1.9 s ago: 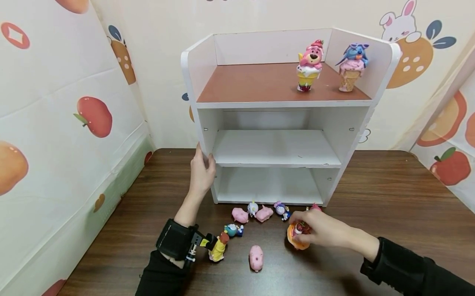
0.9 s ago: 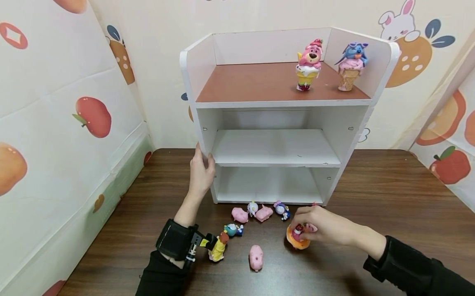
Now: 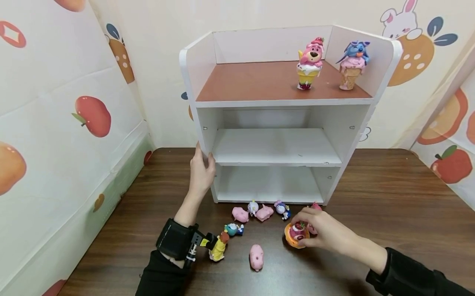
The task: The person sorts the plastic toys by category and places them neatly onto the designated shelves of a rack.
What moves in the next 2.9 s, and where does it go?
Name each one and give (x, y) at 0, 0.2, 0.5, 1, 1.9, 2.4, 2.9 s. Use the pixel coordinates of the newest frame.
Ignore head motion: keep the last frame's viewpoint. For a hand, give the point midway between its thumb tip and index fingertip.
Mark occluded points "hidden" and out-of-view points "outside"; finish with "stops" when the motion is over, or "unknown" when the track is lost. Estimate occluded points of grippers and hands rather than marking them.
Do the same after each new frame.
pink bear toy in orange donut: (297, 234) (298, 234) (298, 236) (298, 235) (300, 198) (300, 170) (286, 126)
right hand: (295, 237) (295, 238) (294, 240) (294, 239) (297, 202) (295, 176) (284, 132)

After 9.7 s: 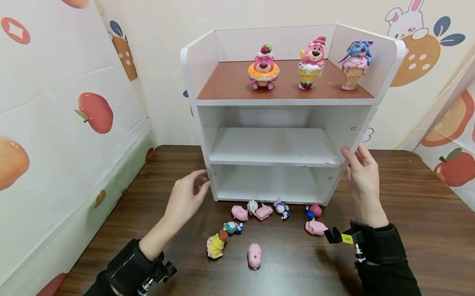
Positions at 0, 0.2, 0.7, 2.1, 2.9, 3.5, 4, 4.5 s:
yellow ice cream cone toy with red and white top: (216, 245) (216, 245) (216, 245) (221, 239) (222, 242) (223, 242) (220, 234) (218, 234)
left hand: (208, 179) (216, 195) (225, 233) (225, 243) (227, 245) (228, 241) (219, 228) (219, 232)

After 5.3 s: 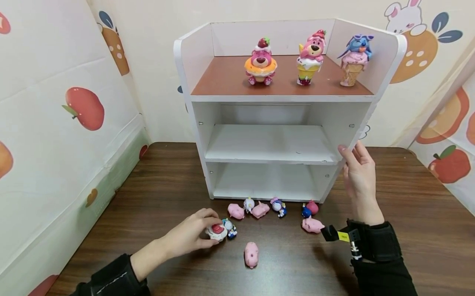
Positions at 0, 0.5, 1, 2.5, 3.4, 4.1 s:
yellow ice cream cone toy with red and white top: (217, 231) (218, 229) (220, 219) (213, 111) (213, 73) (215, 73)
left hand: (220, 235) (220, 232) (221, 221) (213, 115) (215, 62) (219, 59)

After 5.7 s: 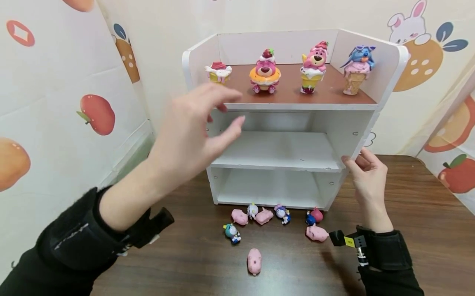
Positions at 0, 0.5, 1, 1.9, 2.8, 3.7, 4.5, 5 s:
left hand: (244, 109) (250, 182) (247, 211) (243, 224) (238, 214) (236, 216) (229, 214) (235, 216)

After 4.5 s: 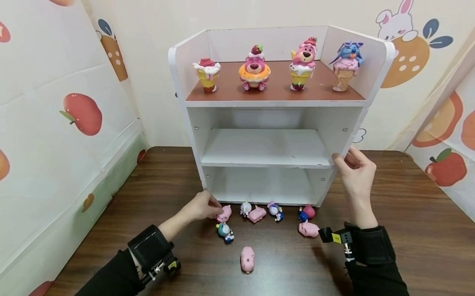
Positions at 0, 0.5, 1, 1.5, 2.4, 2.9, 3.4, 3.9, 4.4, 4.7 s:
small pink pig toy: (224, 214) (224, 214) (224, 215) (227, 212) (225, 174) (221, 157) (219, 152) (220, 152) (218, 150) (216, 148)
left hand: (222, 213) (228, 215) (227, 218) (230, 214) (230, 177) (221, 162) (216, 158) (219, 153) (220, 150) (215, 145)

